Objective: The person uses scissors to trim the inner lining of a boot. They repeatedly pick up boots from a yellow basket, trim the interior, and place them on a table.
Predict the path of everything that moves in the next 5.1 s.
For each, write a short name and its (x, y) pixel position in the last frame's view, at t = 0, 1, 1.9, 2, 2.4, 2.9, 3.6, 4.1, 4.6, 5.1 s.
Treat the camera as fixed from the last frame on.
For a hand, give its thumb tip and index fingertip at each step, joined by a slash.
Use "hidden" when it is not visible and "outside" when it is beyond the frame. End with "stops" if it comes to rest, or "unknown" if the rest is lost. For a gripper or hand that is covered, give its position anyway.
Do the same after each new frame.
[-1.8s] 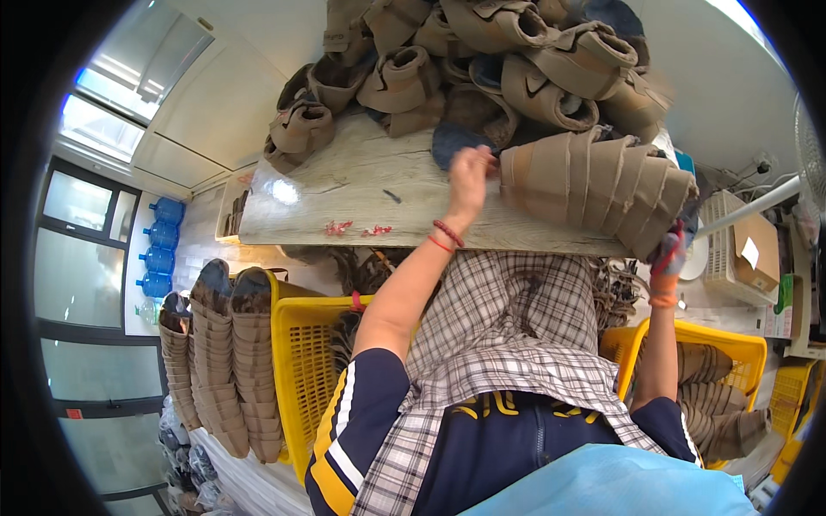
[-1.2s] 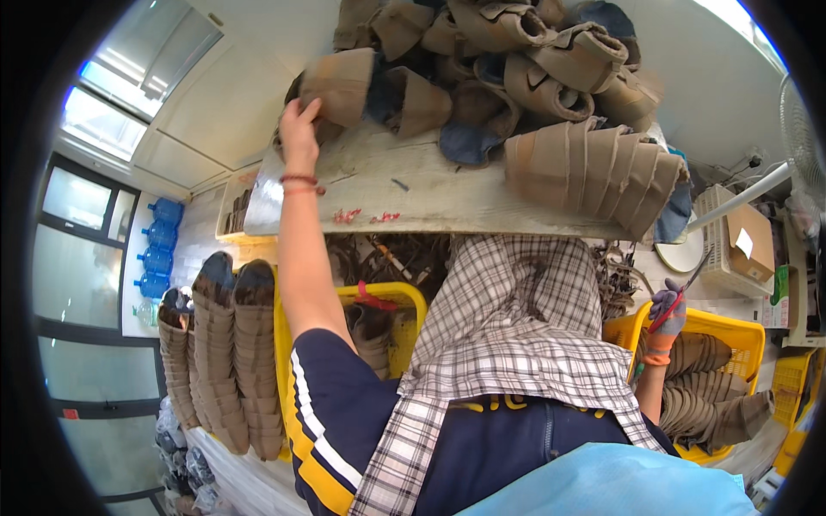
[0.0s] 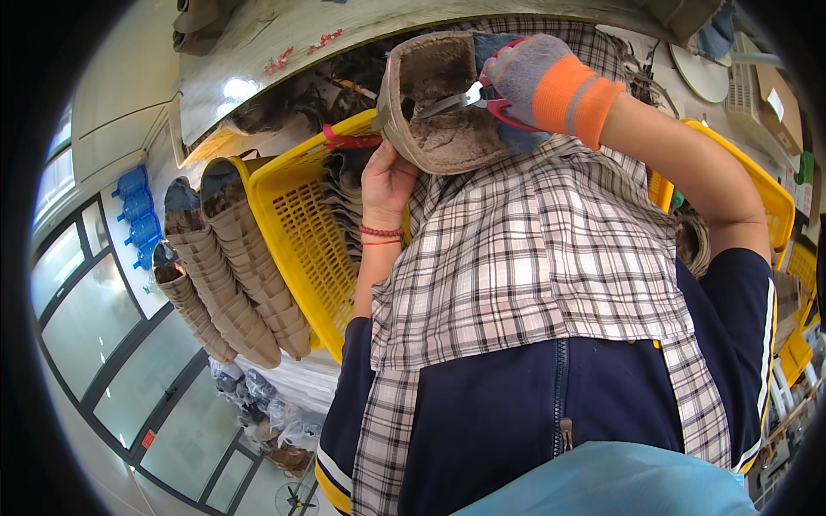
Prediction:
red-handled scissors: (472, 97) (579, 67) (496, 53) (493, 52) (517, 53) (658, 65) hidden (761, 100) (756, 139) (523, 118)
tan fur-lined boot upper: (445, 103) (462, 98) (462, 91) (462, 91) (466, 91) (566, 56) outside outside outside hidden
tan fur-lined boot upper: hidden hidden hidden hidden hidden hidden hidden hidden (290, 35) (443, 126)
nested stack of tan boot uppers: (671, 18) (671, 18) (671, 18) (671, 18) (671, 18) (671, 18) outside outside stops
left hand: (388, 141)/(401, 120) (388, 135)/(403, 112) (379, 111)/(394, 84) (380, 110)/(394, 84) (379, 112)/(395, 85) (500, 94)/(498, 41) outside outside (250, 34)/(242, 59) (356, 109)/(367, 87)
right hand: (512, 96)/(502, 76) (594, 82)/(599, 58) (529, 44)/(522, 30) (524, 47)/(521, 30) (539, 64)/(540, 35) (582, 92)/(585, 56) unknown

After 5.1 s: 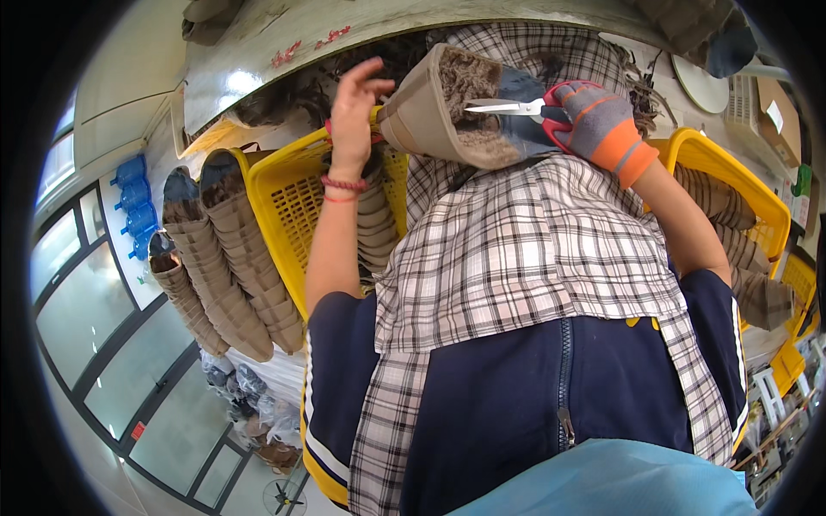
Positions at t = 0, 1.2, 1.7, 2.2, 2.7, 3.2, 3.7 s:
red-handled scissors: (533, 108) (503, 129) (480, 131) (473, 132) (533, 127) (522, 144) (549, 98)
tan fur-lined boot upper: (458, 110) (451, 129) (446, 134) (448, 137) (458, 133) (458, 133) (468, 133)
left hand: (377, 86)/(388, 67) (407, 160)/(414, 153) (412, 161)/(413, 153) (409, 158)/(413, 150) (415, 159)/(415, 148) (421, 157)/(417, 147) (421, 151)/(419, 142)
right hand: (555, 120)/(557, 99) (532, 129)/(531, 111) (516, 128)/(509, 114) (521, 130)/(508, 114) (559, 146)/(558, 108) (563, 151)/(556, 124) (544, 143)/(557, 109)

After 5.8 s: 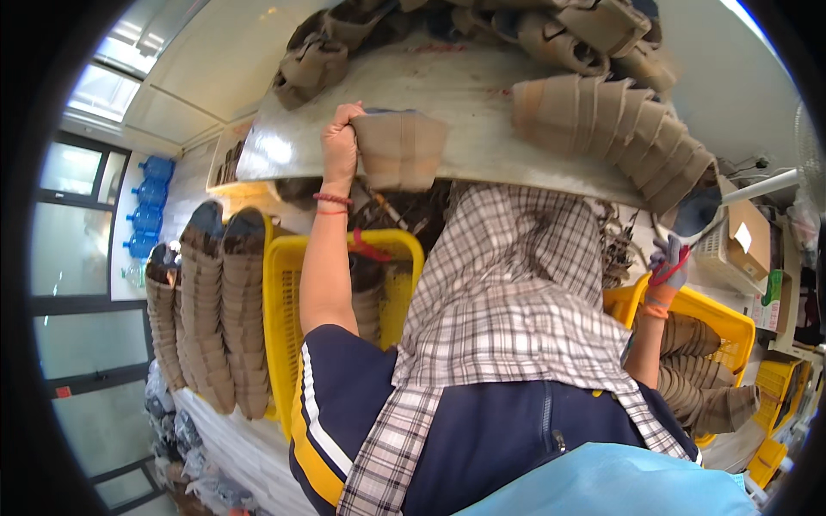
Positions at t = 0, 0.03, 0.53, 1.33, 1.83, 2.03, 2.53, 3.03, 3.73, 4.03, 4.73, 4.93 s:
red-handled scissors: (684, 252) (676, 255) (523, 272) (505, 272) (473, 284) (471, 283) (472, 281) (490, 275) (482, 259) (474, 264) (506, 245) (511, 281)
tan fur-lined boot upper: (400, 148) (401, 165) (465, 267) (456, 277) (444, 282) (443, 282) (438, 282) (448, 280) (432, 276) (427, 281) (445, 276) (448, 273)
left hand: (359, 123)/(365, 127) (366, 135)/(367, 142) (412, 251)/(419, 242) (416, 290)/(422, 285) (416, 289)/(420, 286) (416, 291)/(421, 287) (419, 296)/(423, 285) (419, 290)/(422, 285) (400, 290)/(405, 283) (408, 287)/(407, 278) (409, 291)/(410, 281) (411, 289)/(415, 281)
right hand: (675, 239)/(670, 235) (666, 234)/(661, 229) (509, 271)/(518, 255) (516, 290)/(528, 265) (504, 282)/(499, 272) (503, 287)/(498, 275) (513, 296)/(513, 282) (509, 297)/(513, 263) (506, 270)/(516, 263) (499, 269)/(510, 258) (529, 268)/(541, 250) (531, 289)/(534, 263)

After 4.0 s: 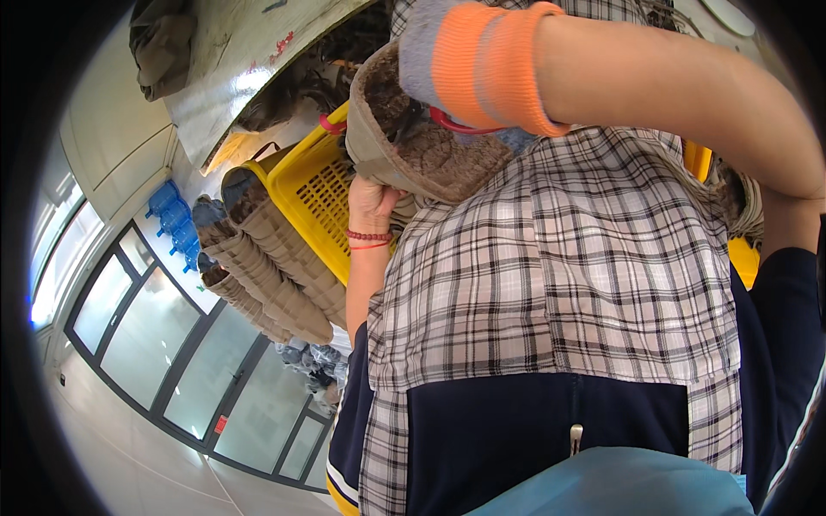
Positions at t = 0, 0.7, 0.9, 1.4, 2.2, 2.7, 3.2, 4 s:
red-handled scissors: (432, 116) (470, 62) (514, 104) (508, 109) (720, 64) hidden hidden hidden
tan fur-lined boot upper: (416, 135) (436, 117) (438, 111) (440, 105) (626, 28) hidden outside outside
left hand: (391, 160)/(387, 148) (398, 162)/(394, 148) (400, 158)/(401, 144) (394, 153)/(404, 144) outside unknown
right hand: (476, 104)/(487, 78) (525, 85)/(536, 47) (550, 108)/(539, 66) (547, 112)/(540, 78) (661, 37)/outside unknown

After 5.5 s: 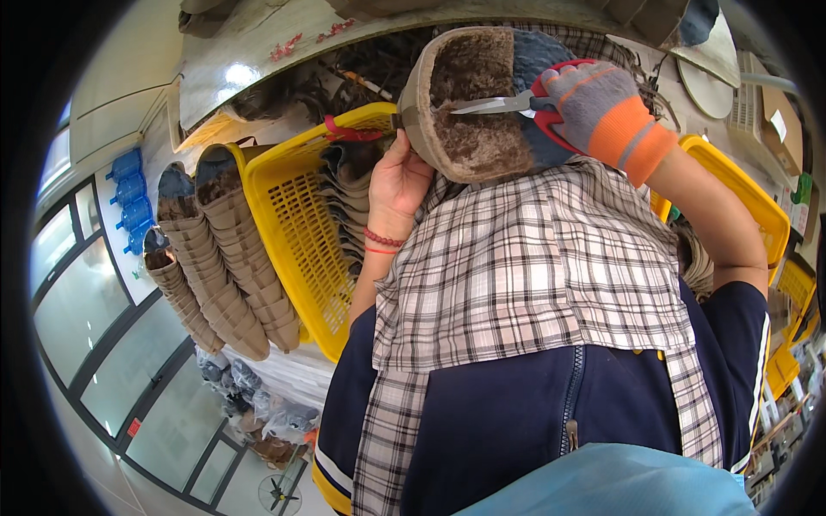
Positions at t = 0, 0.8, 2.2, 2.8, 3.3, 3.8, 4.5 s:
red-handled scissors: (521, 103) (520, 126) (554, 128) (673, 152) (631, 154) (617, 126) (610, 127)
tan fur-lined boot upper: (480, 103) (480, 122) (464, 123) (508, 81) (531, 90) (520, 87) (518, 86)
left hand: (398, 132)/(414, 117) (397, 143)/(411, 125) (376, 145)/(378, 119) (557, 137)/(555, 129) (517, 99)/(515, 82) (519, 101)/(518, 90) (521, 101)/(519, 91)
right hand: (551, 113)/(552, 90) (552, 134)/(554, 108) (569, 167)/(596, 131) (657, 170)/(674, 161) (625, 192)/(650, 161) (617, 165)/(643, 136) (630, 148)/(650, 136)

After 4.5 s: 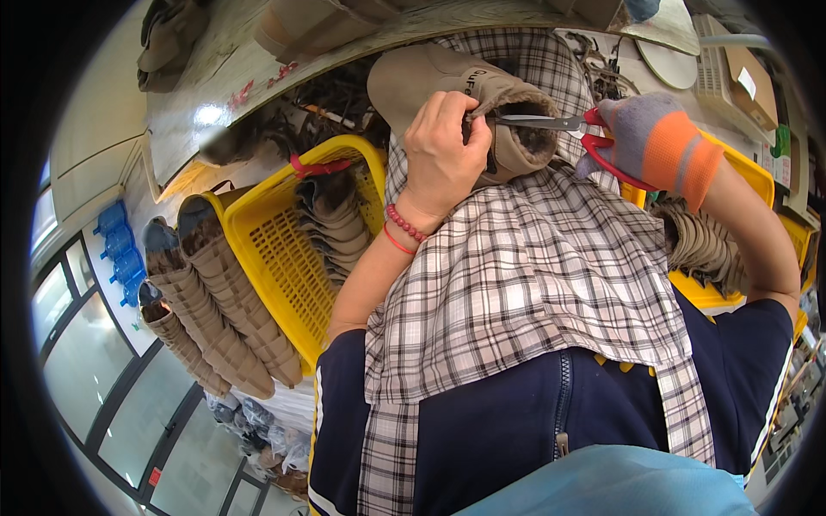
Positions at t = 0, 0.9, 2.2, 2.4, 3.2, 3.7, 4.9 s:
red-handled scissors: (574, 125) (574, 124) (521, 127) (479, 145) (478, 129) (460, 140) (516, 103)
tan fur-lined boot upper: (467, 103) (467, 102) (421, 129) (418, 125) (411, 145) (409, 147) (429, 124)
left hand: (475, 116)/(471, 106) (477, 117)/(473, 107) (357, 131)/(373, 120) (347, 137)/(363, 131) (356, 164)/(364, 156) (367, 167)/(369, 152) (356, 115)/(365, 100)
right hand: (598, 145)/(618, 127) (599, 146)/(609, 126) (522, 167)/(541, 129) (489, 170)/(507, 140) (489, 157)/(513, 123) (475, 172)/(514, 140) (538, 115)/(543, 94)

